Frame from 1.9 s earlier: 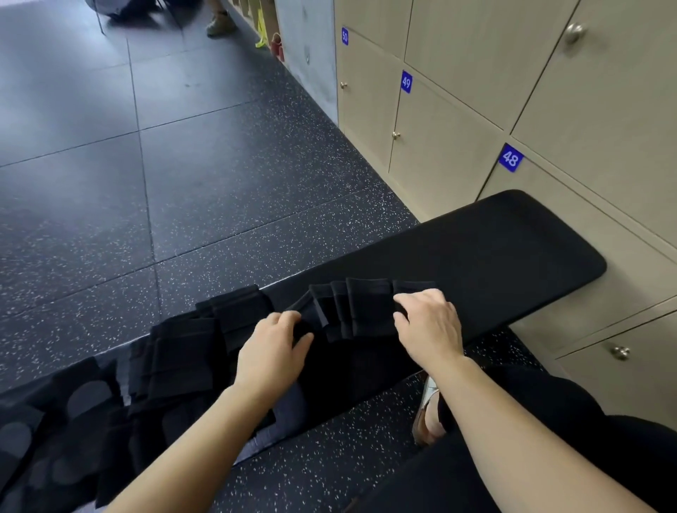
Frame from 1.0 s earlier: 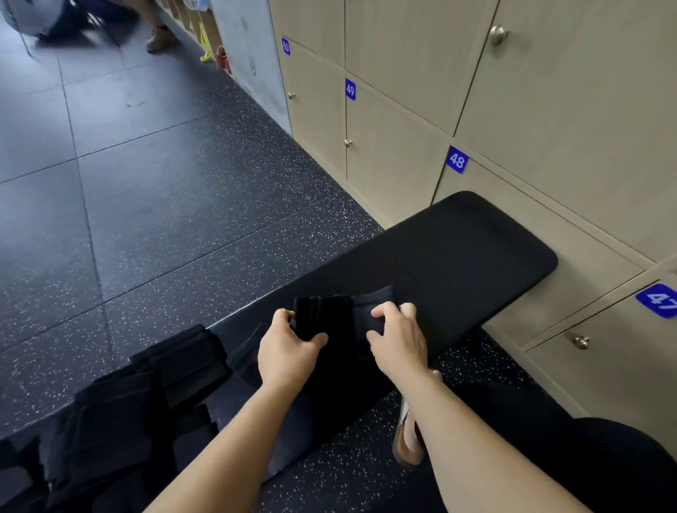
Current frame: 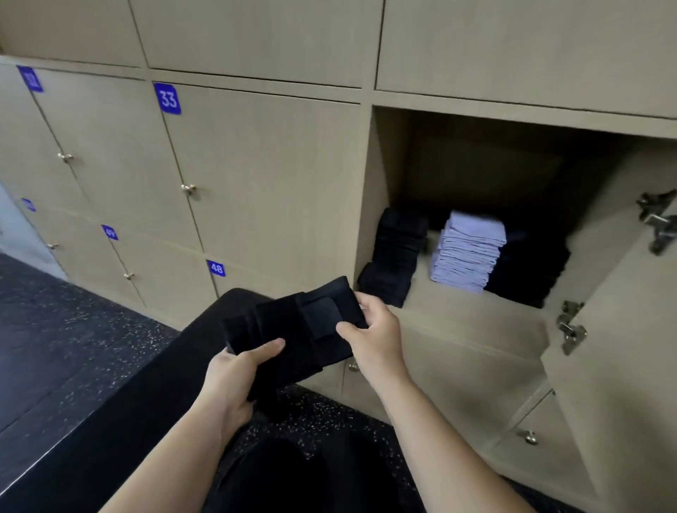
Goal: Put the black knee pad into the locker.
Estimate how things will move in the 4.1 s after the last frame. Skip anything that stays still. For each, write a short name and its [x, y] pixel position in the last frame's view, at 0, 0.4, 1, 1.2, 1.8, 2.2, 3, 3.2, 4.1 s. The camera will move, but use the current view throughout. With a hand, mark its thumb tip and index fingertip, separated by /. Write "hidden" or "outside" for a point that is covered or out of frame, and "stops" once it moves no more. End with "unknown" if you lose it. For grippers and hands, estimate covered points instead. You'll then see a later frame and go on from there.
black knee pad: [332, 317] [385, 299] [389, 260] [385, 270] [381, 273] [389, 270] [389, 270] [389, 270] hidden
black knee pad: [286, 338] [343, 321] [340, 315] [339, 323] [341, 321] [343, 316] [360, 302] [361, 293] [384, 273]
black knee pad: [241, 341] [307, 317] [303, 319] [302, 326] [305, 325] [306, 319] [316, 306] [320, 302] [309, 315]
left hand: [289, 345]/[278, 336] [345, 325]/[334, 318] [337, 324]/[326, 321] [337, 333]/[326, 329] [340, 332]/[330, 329] [340, 324]/[330, 319] [348, 302]/[345, 300] [343, 299]/[346, 295] [330, 312]/[333, 311]
right hand: [340, 327]/[345, 295] [386, 313]/[387, 290] [395, 266]/[393, 254] [392, 274]/[387, 264] [385, 274]/[381, 262] [393, 258]/[391, 247] [371, 310]/[371, 303] [376, 299]/[376, 292] [395, 264]/[394, 255]

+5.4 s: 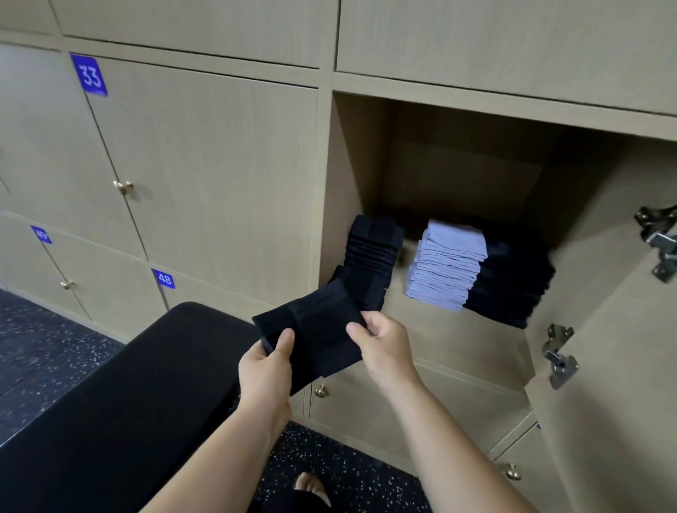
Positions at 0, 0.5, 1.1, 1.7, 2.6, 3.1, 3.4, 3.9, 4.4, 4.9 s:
black knee pad: [330, 326] [368, 277] [354, 281] [353, 282] hidden hidden hidden hidden hidden hidden
black knee pad: [277, 336] [288, 334] [287, 342] [294, 335] [362, 301] [360, 273] [359, 280] stops
left hand: [292, 327]/[299, 327] [283, 320]/[285, 316] [282, 330]/[284, 327] [289, 322]/[291, 318] [335, 300]/[330, 294] [317, 315]/[303, 301] [329, 320]/[323, 304] [352, 322]/[338, 298] [313, 324]/[294, 294] outside
right hand: [350, 327]/[344, 327] [380, 264]/[380, 258] [365, 271]/[365, 265] [370, 266]/[372, 256] [387, 309]/[391, 313] [377, 272]/[379, 272] [379, 278]/[383, 279] [373, 286]/[383, 279] [361, 305]/[381, 278] outside/[57, 355]

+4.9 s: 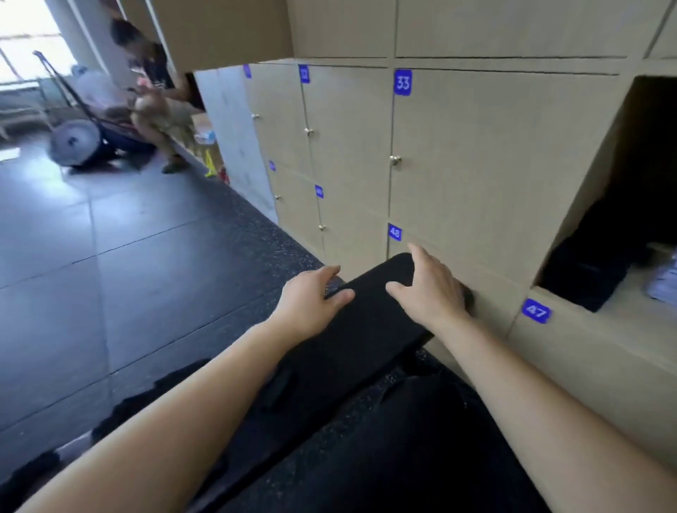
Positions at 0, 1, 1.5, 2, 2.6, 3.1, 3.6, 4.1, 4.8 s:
black knee pad: hidden [136, 422] [149, 421] [137, 404] [252, 370] [261, 368] [313, 313] [478, 283] [588, 282]
black knee pad: hidden hidden hidden hidden [221, 383] [228, 383] [278, 320] [429, 277] [514, 280]
left hand: [351, 290]/[337, 262] [128, 428]/[97, 453] [144, 427]/[107, 433] [134, 415]/[107, 416] [252, 370]/[234, 385] [255, 374]/[250, 382] [304, 323]/[297, 313] [456, 274]/[465, 276] [547, 276]/[545, 275]
right hand: [391, 280]/[412, 242] [208, 402]/[218, 368] [188, 404]/[197, 391] [201, 385]/[199, 368] [257, 370]/[274, 350] [266, 374]/[276, 353] [320, 326]/[326, 301] [481, 284]/[499, 268] [599, 300]/[607, 298]

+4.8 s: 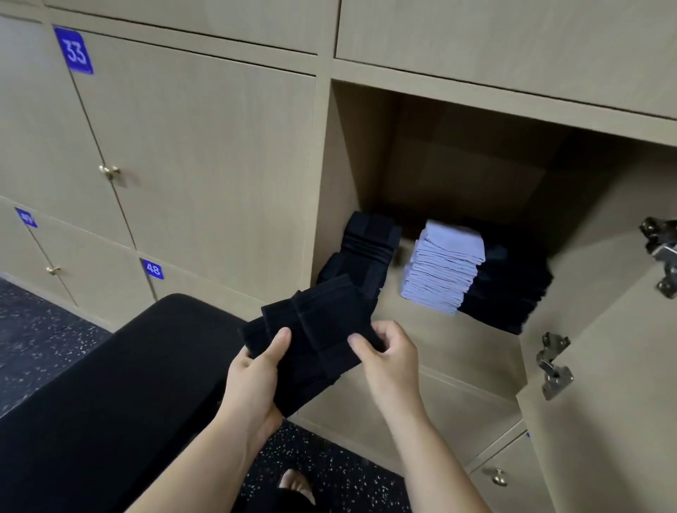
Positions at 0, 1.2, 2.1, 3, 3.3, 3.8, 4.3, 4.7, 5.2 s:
black knee pad: [336, 323] [353, 267] [350, 270] [350, 270] [350, 270] hidden hidden hidden hidden
black knee pad: [284, 328] [288, 338] [299, 330] [304, 336] [313, 339] [352, 277] [355, 262] [351, 267] [352, 268]
black knee pad: hidden hidden hidden hidden hidden [328, 316] [315, 328] stops
black knee pad: [260, 341] [251, 339] [257, 345] [267, 349] [274, 348] [285, 337] [278, 349] [277, 350] [277, 344]
left hand: [293, 330]/[294, 323] [281, 334]/[285, 331] [285, 329]/[292, 326] [302, 349]/[301, 337] [305, 347]/[304, 337] [293, 329]/[292, 322] [284, 343]/[285, 335] [282, 346]/[285, 337] [283, 339]/[284, 331]
right hand: [351, 340]/[357, 335] [372, 259]/[374, 247] [309, 344]/[322, 344] [316, 336]/[321, 281] [314, 328]/[294, 296] [371, 275]/[373, 277] [369, 263]/[381, 271] [368, 267]/[377, 266] [368, 258]/[389, 268]

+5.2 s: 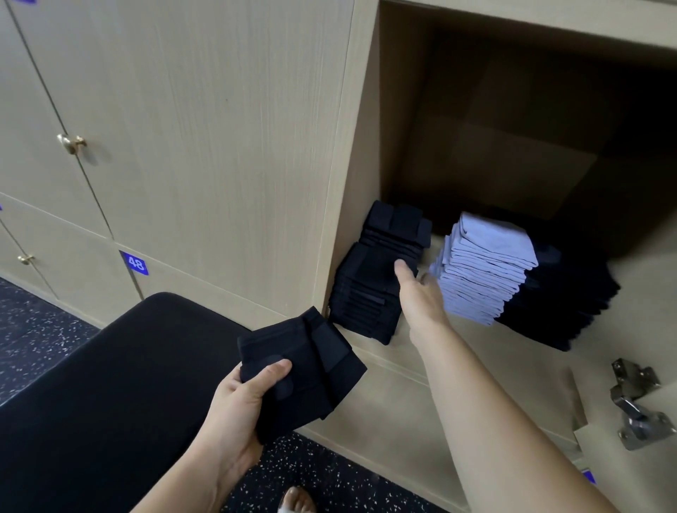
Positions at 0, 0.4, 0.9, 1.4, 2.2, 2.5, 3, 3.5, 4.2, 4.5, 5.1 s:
black knee pad: [335, 352] [344, 365] [381, 402] [415, 334] [384, 261] [377, 264] [381, 268] [381, 268] hidden hidden hidden
black knee pad: hidden hidden hidden hidden [340, 342] [344, 346] [350, 331] [374, 343] [427, 267] [390, 257] [379, 264]
black knee pad: [286, 374] [287, 385] [305, 430] [313, 392] [299, 363] [304, 367] [304, 360] [313, 387] [321, 341] [310, 333] [307, 348]
left hand: [293, 370]/[293, 354] [295, 376]/[292, 357] [312, 411]/[312, 377] [315, 373]/[318, 354] [298, 352]/[303, 337] [304, 357]/[308, 342] [304, 345]/[307, 331] [321, 373]/[325, 356] [309, 349]/[308, 335] [302, 334]/[299, 321] [308, 351]/[300, 322]
right hand: [397, 260]/[419, 271] [375, 311]/[394, 290] [377, 383]/[382, 378] [435, 316]/[445, 341] [393, 250]/[398, 247] [389, 252]/[398, 256] [419, 254]/[436, 246] [340, 416]/[367, 404] [465, 264]/[467, 270] [420, 245]/[421, 247] [405, 252]/[423, 250]

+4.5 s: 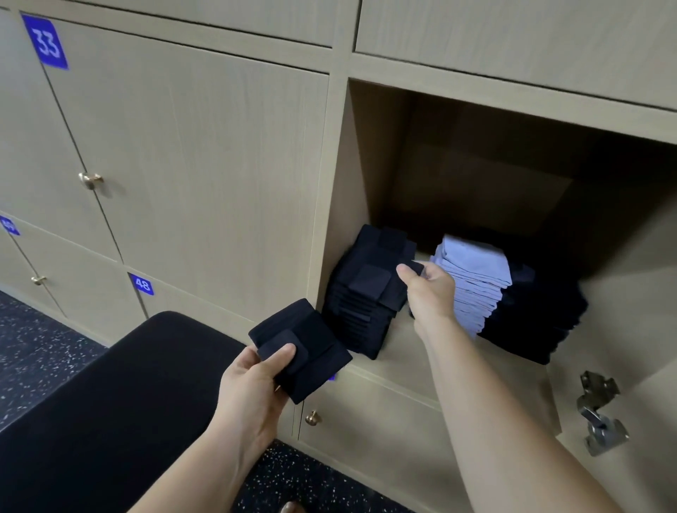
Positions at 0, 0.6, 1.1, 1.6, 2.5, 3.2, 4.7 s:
black knee pad: [299, 349] [297, 363] [311, 374] [369, 405] [384, 259] [369, 279] [362, 271]
left hand: [292, 350]/[290, 338] [298, 366]/[291, 339] [309, 382]/[308, 358] [341, 400]/[334, 389] [353, 300]/[340, 261] [352, 322]/[342, 276] [364, 329]/[345, 332]
right hand: [401, 267]/[402, 269] [390, 273]/[407, 271] [402, 292]/[413, 282] [399, 383]/[406, 392] [403, 267]/[405, 270] [391, 265]/[409, 266] [370, 275]/[366, 259]

